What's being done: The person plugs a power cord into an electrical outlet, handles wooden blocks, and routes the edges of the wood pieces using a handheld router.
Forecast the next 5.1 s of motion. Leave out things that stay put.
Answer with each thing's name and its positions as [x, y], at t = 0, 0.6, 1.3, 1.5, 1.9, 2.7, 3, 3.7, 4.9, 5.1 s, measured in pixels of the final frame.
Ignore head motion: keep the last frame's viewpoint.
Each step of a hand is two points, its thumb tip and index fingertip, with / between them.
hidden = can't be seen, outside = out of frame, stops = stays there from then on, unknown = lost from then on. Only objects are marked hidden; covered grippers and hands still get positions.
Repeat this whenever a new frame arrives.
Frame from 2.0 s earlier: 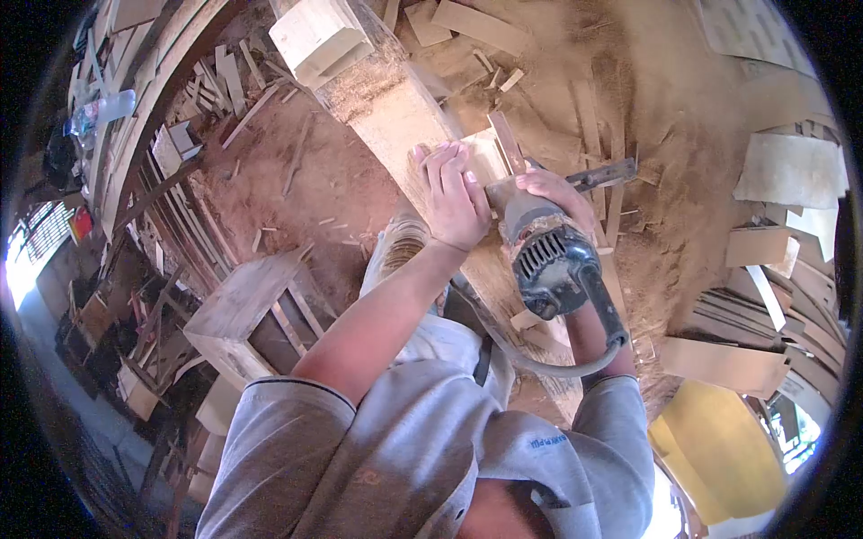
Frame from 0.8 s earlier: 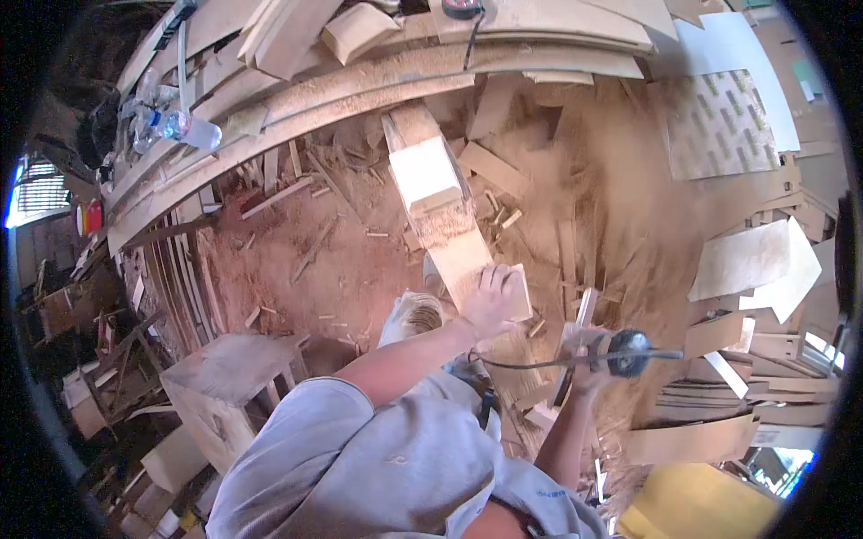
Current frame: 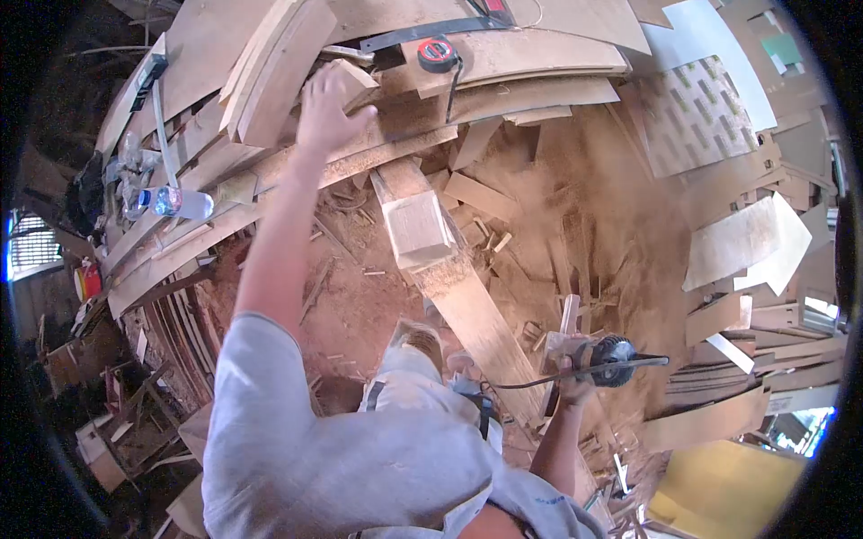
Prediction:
handheld electric router: [600, 360] [597, 376] [566, 382] [555, 369] [544, 353] [533, 332] [552, 349] [549, 368] [555, 371] [551, 376]
short beveled wooden block: [348, 85] [455, 311] [501, 335] [499, 332] [499, 329] [491, 331] [497, 326] stops
left hand: [370, 106]/[339, 65] [479, 332]/[456, 284] [495, 343]/[491, 326] stops
right hand: [561, 360]/[584, 339] [560, 374]/[584, 356] [536, 397]/[547, 369] [535, 373]/[538, 352] [532, 341]/[529, 331] [513, 323]/[519, 298] [529, 342]/[538, 316] [522, 365]/[535, 335] [532, 371]/[542, 342] [526, 373]/[540, 345]

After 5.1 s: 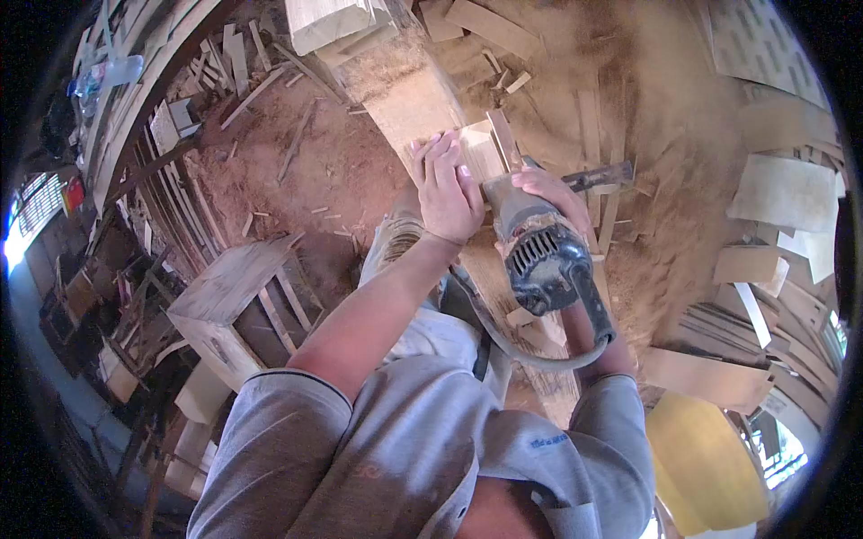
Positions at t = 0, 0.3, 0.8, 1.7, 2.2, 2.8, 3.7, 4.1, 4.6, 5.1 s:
handheld electric router: [539, 249] [536, 224] [517, 164] [630, 304] [596, 303] [556, 228] [547, 208] [611, 223] [554, 266] [557, 245]
short beveled wooden block: [475, 155] [473, 151] [460, 150] [466, 182] [462, 183] [488, 180] [478, 178] [486, 187] [495, 181] [493, 178]
left hand: [461, 172]/[457, 143] [462, 171]/[457, 141] [468, 173]/[456, 140] [453, 190]/[470, 144] [454, 180]/[422, 159] [475, 190]/[469, 159] [475, 189]/[468, 156] [475, 186]/[469, 156] [474, 188]/[473, 174] [477, 187]/[480, 174]
right hand: [498, 234]/[526, 187] [492, 207]/[517, 160] [490, 134]/[497, 110] [579, 283]/[619, 260] [559, 291]/[588, 263] [525, 221]/[540, 185] [479, 203]/[530, 147] [538, 200]/[597, 152] [514, 257]/[545, 207] [510, 242]/[539, 187]

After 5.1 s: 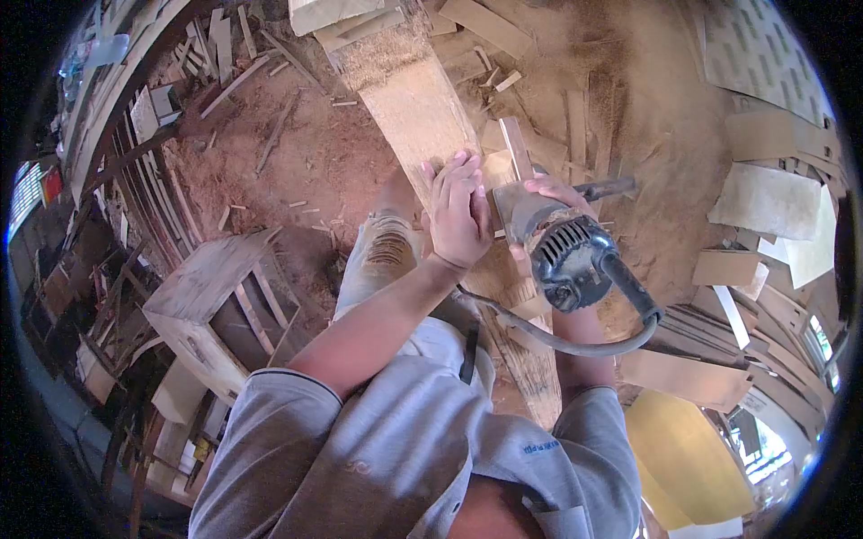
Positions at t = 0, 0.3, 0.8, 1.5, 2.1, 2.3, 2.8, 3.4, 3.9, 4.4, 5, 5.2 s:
handheld electric router: [560, 249] [560, 236] [553, 161] [564, 273] [561, 250] [558, 239] [549, 194] [612, 265] [568, 285] [563, 234] [579, 185] [607, 273]
short beveled wooden block: [494, 178] [491, 180] [500, 202] [497, 184] [494, 181] [491, 182] [494, 202] [504, 198] [501, 190] [494, 182] [509, 203] [506, 197]
right hand: [512, 244]/[543, 189] [504, 227]/[540, 172] [505, 157]/[530, 108] [517, 263]/[547, 210] [509, 240]/[541, 185] [504, 230]/[541, 175] [504, 198]/[524, 139] [549, 250]/[594, 193] [525, 270]/[554, 220] [508, 228]/[539, 170] [558, 192]/[559, 132] [557, 265]/[588, 208]

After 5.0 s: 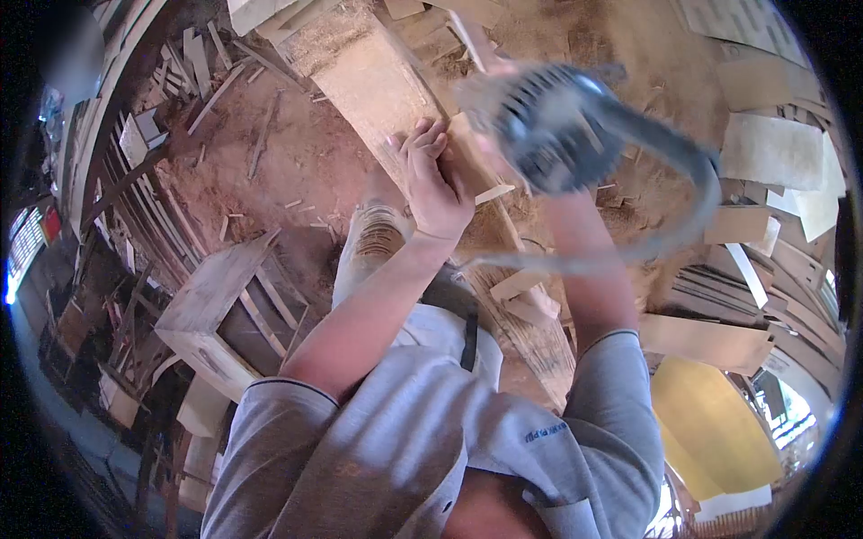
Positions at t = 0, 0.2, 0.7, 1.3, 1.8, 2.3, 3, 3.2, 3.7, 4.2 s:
handheld electric router: [546, 128] [593, 223] [548, 229] [500, 130] [633, 219] [616, 392] [600, 459] [594, 457] [556, 478] [533, 475]
short beveled wooden block: [477, 162] [473, 156] [464, 144] [468, 174] [473, 156] [470, 169] [408, 524] outside outside [207, 518]
left hand: [444, 158]/[446, 141] [446, 154]/[445, 137] [446, 152]/[445, 135] [445, 157]/[445, 141] [488, 166]/[444, 124] [483, 220]/[439, 123] [448, 535]/outside unknown
right hand: [522, 137]/[515, 75] [533, 220]/[562, 152] [495, 216]/[518, 158] [455, 118]/[465, 82] [567, 214]/[590, 181] [585, 381]/[606, 376] [568, 447]/[601, 450] [560, 438]/[593, 444] [524, 450]/[558, 469] [500, 443]/[536, 459]

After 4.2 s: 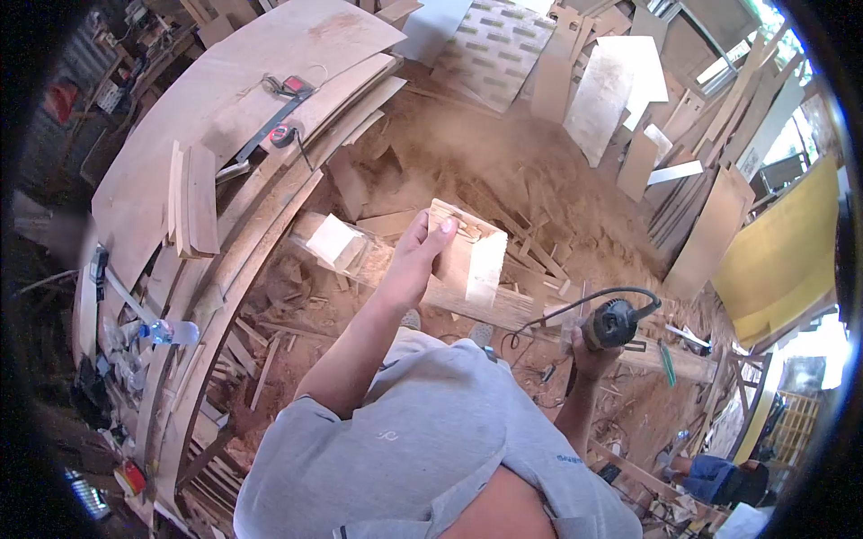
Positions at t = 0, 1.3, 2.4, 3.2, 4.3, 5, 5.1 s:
handheld electric router: [608, 326] [567, 282] [566, 297] [602, 335] [598, 323] [592, 315] [591, 313]
short beveled wooden block: [467, 251] [405, 283] stops
pair of long beveled boards: [189, 199] [189, 199] [190, 191] [219, 201] [204, 191] [206, 217] [203, 218]
left hand: [447, 220]/[459, 212] [548, 284]/[553, 268] [204, 204]/[183, 201] [221, 186]/[209, 183] [230, 192]/[190, 179] [204, 207]/[179, 207] [190, 205]/[179, 212]
right hand: [577, 331]/[598, 318] [546, 297]/[555, 272] [552, 305]/[562, 296] [574, 345]/[589, 334] [568, 335]/[582, 323] [564, 328]/[576, 316] [563, 327]/[574, 318]

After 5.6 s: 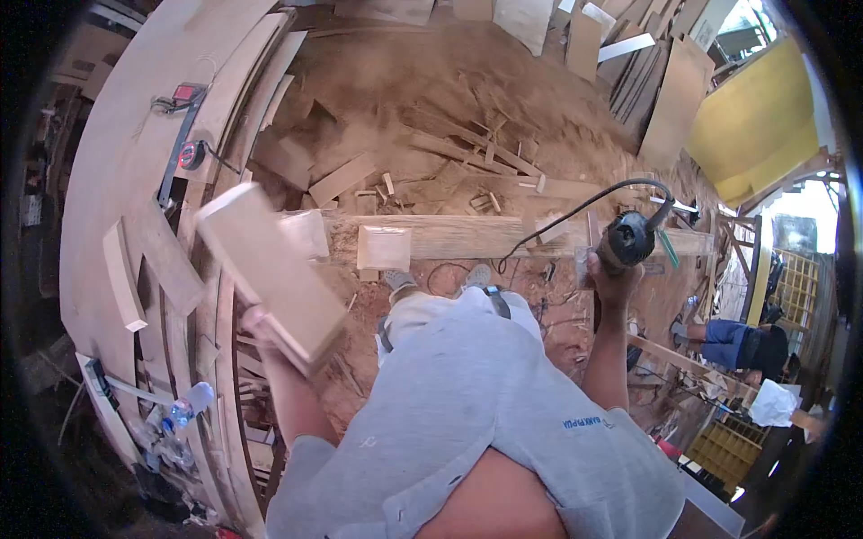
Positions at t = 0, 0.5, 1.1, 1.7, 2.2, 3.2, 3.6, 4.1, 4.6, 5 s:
handheld electric router: [623, 243] [654, 295] [680, 314] [674, 274] [673, 281] [651, 255] [614, 235] [590, 245] [598, 248] [613, 255]
pair of long beveled boards: [272, 274] [497, 244] [554, 246] [523, 229] [531, 197] [495, 233] stops
long flat wooden board: [169, 259] [169, 259] [169, 259] [169, 259] [169, 259] [169, 259] [169, 259] [146, 250] [138, 272] [159, 259]
long beveled wooden board: [124, 275] [124, 275] [124, 275] [124, 275] [124, 275] [124, 275] [124, 275] [124, 275] [124, 253] [143, 254]
left hand: [260, 294]/[269, 265] [519, 261]/[489, 215] [572, 261]/[556, 215] [531, 246]/[533, 201] [541, 219]/[525, 193] [506, 244]/[468, 228] [292, 282]/[278, 286] [169, 257]/[132, 272] [135, 271]/[118, 271] [177, 286]/[135, 277]
right hand: [591, 255]/[605, 243] [630, 301]/[643, 291] [665, 314]/[676, 307] [656, 281]/[667, 266] [658, 287]/[667, 274] [627, 264]/[630, 250] [595, 251]/[595, 240] [547, 248]/[551, 241] [563, 258]/[574, 248] [582, 262]/[595, 251]

